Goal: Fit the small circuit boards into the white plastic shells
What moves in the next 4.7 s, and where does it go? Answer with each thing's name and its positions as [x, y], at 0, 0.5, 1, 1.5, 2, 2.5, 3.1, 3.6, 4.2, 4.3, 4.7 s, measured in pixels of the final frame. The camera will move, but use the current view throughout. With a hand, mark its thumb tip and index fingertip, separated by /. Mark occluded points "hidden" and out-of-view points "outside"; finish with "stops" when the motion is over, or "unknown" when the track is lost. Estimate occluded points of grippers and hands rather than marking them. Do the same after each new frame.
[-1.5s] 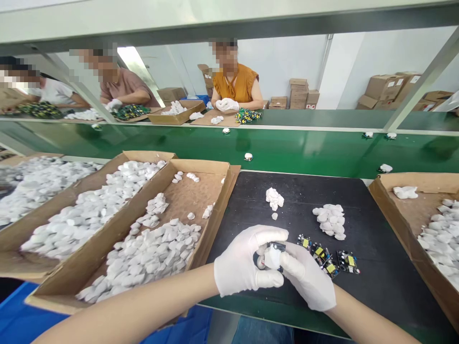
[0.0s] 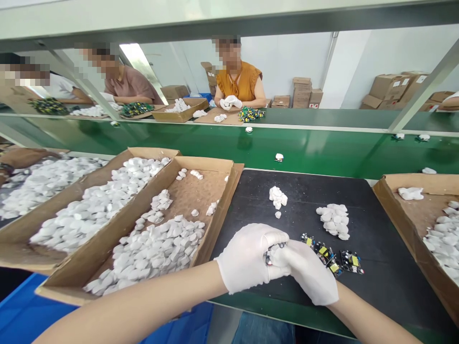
small black circuit board: hidden hidden hidden hidden hidden hidden hidden hidden [275, 172] [295, 158] [311, 157]
white plastic shell: hidden hidden hidden hidden hidden hidden hidden hidden [272, 176] [293, 162] [311, 155]
left hand: [289, 266]/[287, 253] [287, 264]/[292, 242] [292, 286]/[297, 244] [291, 277]/[291, 238] [284, 259]/[288, 234] [284, 257]/[291, 244] [286, 263]/[290, 249] [289, 267]/[296, 243] [273, 232]/[272, 203] [271, 236]/[273, 213] [282, 252]/[287, 222]
right hand: [277, 244]/[269, 261] [278, 249]/[270, 260] [281, 250]/[277, 265] [283, 244]/[268, 261] [281, 244]/[277, 257] [271, 257]/[279, 259] [279, 245]/[275, 260] [287, 242]/[270, 254] [289, 190]/[288, 185] [296, 171]/[297, 169] [312, 164]/[315, 162]

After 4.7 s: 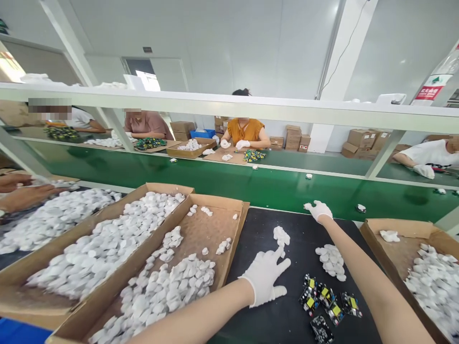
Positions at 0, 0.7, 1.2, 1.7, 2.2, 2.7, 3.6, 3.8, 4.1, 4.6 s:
small black circuit board: [308, 206] [390, 212] stops
white plastic shell: [308, 205] [390, 212] stops
small circuit board with yellow transformer: [350, 304] [350, 304] [350, 304] [350, 304] [350, 304] [350, 304] [290, 267] [278, 251] [279, 257] [282, 263]
left hand: [287, 294]/[290, 263] [284, 290]/[290, 276] [283, 294]/[290, 279] [285, 287]/[298, 271] [298, 328]/[309, 323] [291, 318]/[309, 284] [287, 288]/[293, 257] [278, 260]/[278, 241] [282, 255]/[282, 239] [283, 257]/[286, 246]
right hand: [307, 207]/[309, 205] [324, 264]/[323, 258] [324, 259]/[320, 260] unknown

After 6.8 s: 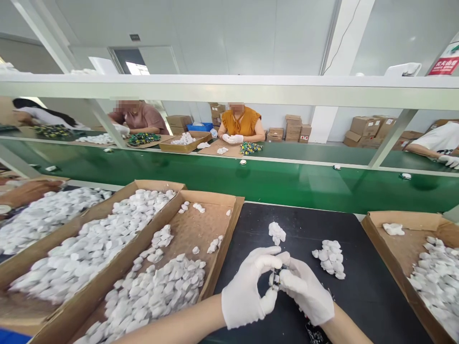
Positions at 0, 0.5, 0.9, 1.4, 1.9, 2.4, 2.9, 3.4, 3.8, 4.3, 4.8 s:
white plastic shell: [285, 270] [284, 280] [285, 281] [284, 282] [282, 275] [279, 271] [282, 283] [280, 273] [278, 274] [280, 281] [281, 281]
left hand: [270, 288]/[282, 266] [269, 287]/[286, 271] [270, 289]/[287, 271] [272, 290]/[286, 273] [278, 292]/[283, 259] [281, 283]/[281, 260] [283, 296]/[286, 269] [279, 290]/[281, 261] [281, 289]/[283, 263] [283, 300]/[287, 264] [276, 288]/[292, 258]
right hand: [281, 274]/[273, 270] [282, 268]/[281, 276] [283, 266]/[282, 280] [279, 272]/[277, 280] [288, 266]/[279, 273] [283, 266]/[274, 271] [282, 278]/[279, 287] [283, 272]/[278, 283] [276, 276]/[279, 282] [274, 282]/[276, 285] [281, 279]/[278, 282]

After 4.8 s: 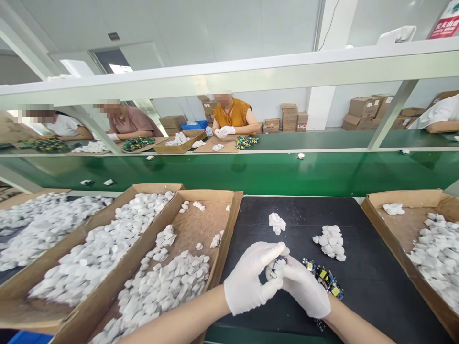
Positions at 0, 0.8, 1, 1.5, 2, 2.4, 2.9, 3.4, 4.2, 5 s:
small circuit board with yellow transformer: [278, 268] [281, 269] [280, 267] [278, 262] [288, 263] [292, 260] [293, 267] [290, 273] [280, 258] [271, 268]
white plastic shell: [280, 268] [284, 269] [283, 268] [280, 263] [288, 262] [292, 259] [290, 271] [289, 276] [280, 258] [273, 268]
left hand: [276, 274]/[289, 245] [283, 285]/[286, 254] [279, 282]/[286, 252] [280, 271]/[283, 242] [279, 280]/[283, 253] [283, 278]/[282, 247] [285, 280]/[286, 262] [276, 270]/[287, 266] [277, 265]/[277, 248] [284, 275]/[286, 252]
right hand: [279, 266]/[277, 268] [279, 260]/[275, 270] [277, 259]/[274, 267] [280, 257]/[277, 271] [277, 256]/[275, 267] [282, 258]/[275, 275] [283, 271]/[273, 285] [284, 269]/[272, 290] [282, 249]/[267, 273] [270, 266]/[274, 269]

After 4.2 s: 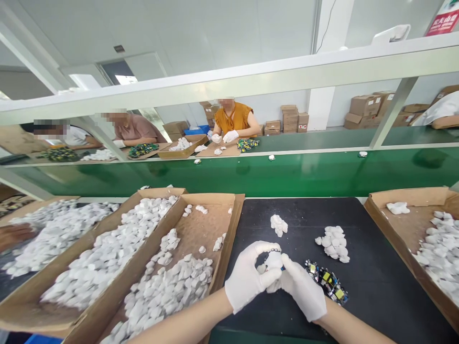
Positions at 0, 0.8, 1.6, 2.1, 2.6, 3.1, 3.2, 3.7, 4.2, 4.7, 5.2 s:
small circuit board with yellow transformer: [274, 260] [266, 269] [264, 274] [267, 276] [265, 272] [249, 273] [253, 243] [306, 193] [320, 199] stops
white plastic shell: [274, 260] [268, 269] [265, 274] [266, 272] [266, 271] [250, 273] [252, 247] [306, 192] [320, 199] stops
left hand: [278, 268]/[278, 250] [286, 278]/[287, 254] [284, 276]/[285, 254] [276, 259]/[284, 259] [284, 277]/[283, 254] [282, 280]/[278, 231] [279, 273]/[275, 230] [277, 278]/[275, 250] stops
right hand: [283, 251]/[268, 276] [270, 269]/[275, 272] [272, 263]/[277, 271] [281, 253]/[274, 271] [279, 254]/[274, 267] [275, 252]/[274, 260] [279, 231]/[280, 229] [314, 190]/[317, 188] [328, 230]/[325, 225] [296, 229]/[294, 229] [283, 223]/[291, 231]

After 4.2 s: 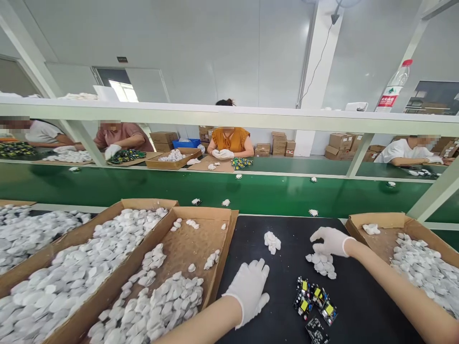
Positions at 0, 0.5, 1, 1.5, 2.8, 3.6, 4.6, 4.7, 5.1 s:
small circuit board with yellow transformer: [303, 286] [303, 286] [303, 286] [303, 286] [303, 286] [303, 286] [303, 286] [303, 286] [299, 294]
white plastic shell: hidden hidden [279, 243] [279, 240] [272, 252] [304, 242] [313, 284] hidden hidden
left hand: [269, 295]/[268, 267] [269, 295]/[268, 266] [269, 295]/[268, 266] [270, 295]/[268, 265] [266, 280]/[268, 262] [272, 290]/[273, 271] [274, 295]/[275, 286] stops
right hand: [315, 247]/[313, 243] [289, 245]/[286, 246] [276, 240]/[283, 248] [276, 241]/[284, 246] [274, 253]/[273, 251] [305, 238]/[302, 243] [316, 290]/[312, 293] [313, 295]/[314, 305] [307, 303]/[292, 296]

